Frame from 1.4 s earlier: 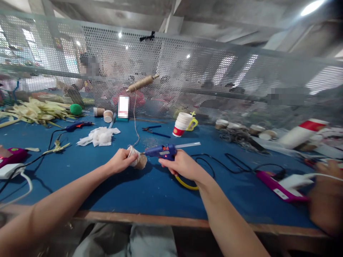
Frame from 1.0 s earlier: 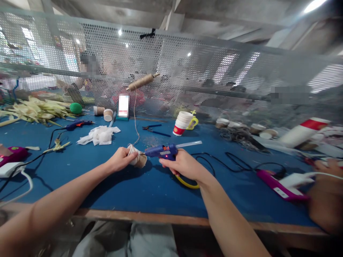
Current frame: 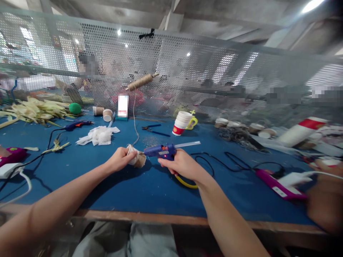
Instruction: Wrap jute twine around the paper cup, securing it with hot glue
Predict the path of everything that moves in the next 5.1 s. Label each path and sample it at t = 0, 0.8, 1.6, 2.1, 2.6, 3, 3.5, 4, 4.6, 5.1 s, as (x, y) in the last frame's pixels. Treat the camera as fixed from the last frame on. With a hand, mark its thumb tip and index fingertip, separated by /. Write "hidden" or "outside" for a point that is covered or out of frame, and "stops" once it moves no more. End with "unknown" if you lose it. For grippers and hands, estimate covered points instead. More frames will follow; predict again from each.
twine-wrapped paper cup: (137, 158) (137, 158) (138, 158) (139, 158) (141, 160) (144, 166) (143, 162) stops
blue hot glue gun: (162, 151) (163, 150) (163, 149) (169, 138) (169, 140) (169, 143) stops
left hand: (138, 152)/(134, 162) (138, 152)/(133, 162) (139, 153)/(135, 163) (138, 153)/(131, 163) (140, 157)/(134, 165) (143, 164)/(138, 171) (144, 155)/(144, 164) (144, 158)/(140, 169) (142, 159)/(139, 169) (142, 158)/(135, 170)
right hand: (158, 160)/(165, 168) (158, 159)/(164, 167) (159, 158)/(164, 165) (165, 143)/(168, 146) (161, 138)/(165, 143) (132, 143)/(132, 149) (149, 138)/(149, 141) (146, 141)/(147, 144) (144, 143)/(145, 148) (142, 146)/(142, 150)

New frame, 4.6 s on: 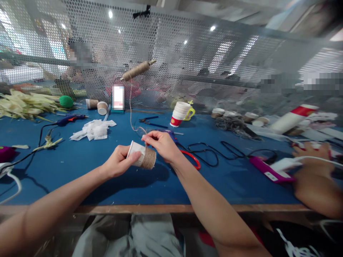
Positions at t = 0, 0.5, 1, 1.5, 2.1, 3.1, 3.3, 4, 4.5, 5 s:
twine-wrapped paper cup: (142, 156) (142, 155) (141, 155) (137, 146) (135, 147) (144, 159) (144, 160) (138, 153) stops
blue hot glue gun: (171, 134) (171, 134) (171, 134) (171, 134) (171, 134) (171, 134) (171, 134) (168, 134) (167, 123) (163, 140)
jute twine strand: (133, 128) (133, 128) (133, 128) (131, 122) (129, 121) (131, 128) (132, 128) (132, 122) (129, 124) (129, 124)
left hand: (140, 152)/(138, 163) (141, 152)/(134, 164) (139, 149)/(138, 161) (137, 142)/(139, 150) (136, 142)/(139, 143) (144, 165)/(145, 162) (145, 165)/(146, 162) (140, 148)/(138, 155) stops
right hand: (142, 136)/(143, 141) (140, 139)/(141, 143) (138, 141)/(140, 145) (144, 141)/(141, 140) (141, 155)/(139, 140) (141, 144)/(142, 145) (140, 144)/(141, 145) (168, 134)/(169, 134) (166, 134)/(168, 132) (158, 147)/(164, 153)

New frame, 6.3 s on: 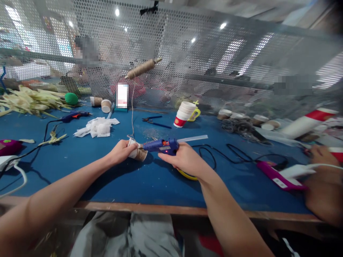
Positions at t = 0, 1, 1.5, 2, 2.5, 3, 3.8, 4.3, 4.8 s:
right hand: (160, 153)/(169, 161) (160, 157)/(158, 157) (161, 154)/(162, 158) (161, 150)/(165, 156) (162, 151)/(166, 158) (161, 156)/(160, 159) (161, 151)/(169, 158) stops

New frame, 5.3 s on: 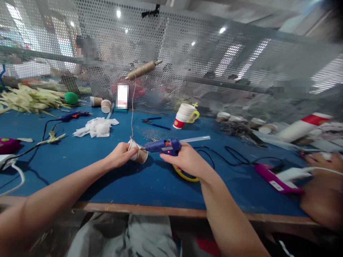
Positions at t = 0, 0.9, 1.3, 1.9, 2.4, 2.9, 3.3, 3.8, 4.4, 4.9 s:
twine-wrapped paper cup: (138, 152) (138, 152) (139, 151) (140, 153) (142, 155) (143, 155) (143, 154) (143, 154) (136, 147) (136, 143)
blue hot glue gun: (166, 146) (173, 133) (172, 132) (173, 137) stops
left hand: (138, 147)/(137, 157) (139, 147)/(137, 156) (139, 146)/(137, 156) (141, 150)/(136, 159) (142, 150)/(138, 159) (145, 149)/(142, 157) (144, 150)/(140, 159) (143, 152)/(139, 161) (137, 137)/(140, 144) (141, 150)/(142, 142)
right hand: (161, 155)/(171, 160) (168, 142)/(172, 145) (167, 133)/(171, 138) (149, 132)/(148, 141) (143, 137)/(144, 137) (146, 135)/(148, 136) (144, 138)/(146, 139) (142, 141)/(144, 141) stops

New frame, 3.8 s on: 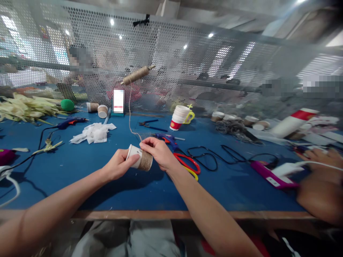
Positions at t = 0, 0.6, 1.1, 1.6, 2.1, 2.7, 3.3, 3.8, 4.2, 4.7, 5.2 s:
twine-wrapped paper cup: (140, 158) (133, 151) (133, 147) (134, 145) (135, 148) (140, 158) (141, 159) (140, 161) (140, 162) (135, 153) (134, 152)
blue hot glue gun: (170, 140) (170, 140) (170, 140) (170, 140) (170, 140) (170, 140) (170, 140) (170, 140) (170, 140) (167, 139) (171, 125)
jute twine strand: (130, 128) (128, 125) (126, 123) (126, 122) (127, 125) (136, 124) (135, 124) (130, 125) (127, 127) (124, 124) (124, 123)
left hand: (140, 156)/(136, 165) (133, 141)/(137, 148) (138, 154)/(139, 145) (134, 148)/(138, 142) (135, 152)/(139, 148) (139, 160)/(136, 165) (140, 161)/(136, 164) (142, 158)/(138, 164) (144, 155)/(138, 165) (136, 148)/(133, 157) (135, 149)/(135, 155)
right hand: (139, 145)/(141, 145) (140, 145)/(139, 146) (139, 145)/(139, 145) (141, 152)/(141, 137) (140, 146)/(141, 141) (142, 143)/(143, 144) (138, 145)/(141, 146) (141, 139)/(136, 144) (135, 149)/(131, 146) (167, 141)/(170, 143) (165, 134)/(165, 134)

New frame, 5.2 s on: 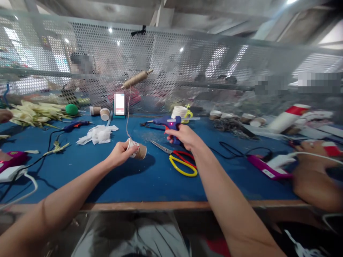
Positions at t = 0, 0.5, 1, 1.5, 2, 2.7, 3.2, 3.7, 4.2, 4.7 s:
blue hot glue gun: (169, 124) (160, 140) (158, 142) (158, 143) (157, 145) (157, 146) (158, 144) stops
right hand: (165, 133)/(165, 133) (156, 148)/(160, 153) (154, 150)/(160, 156) (154, 151)/(160, 158) (155, 151)/(161, 157) (155, 152)/(160, 158) (155, 151)/(160, 157) stops

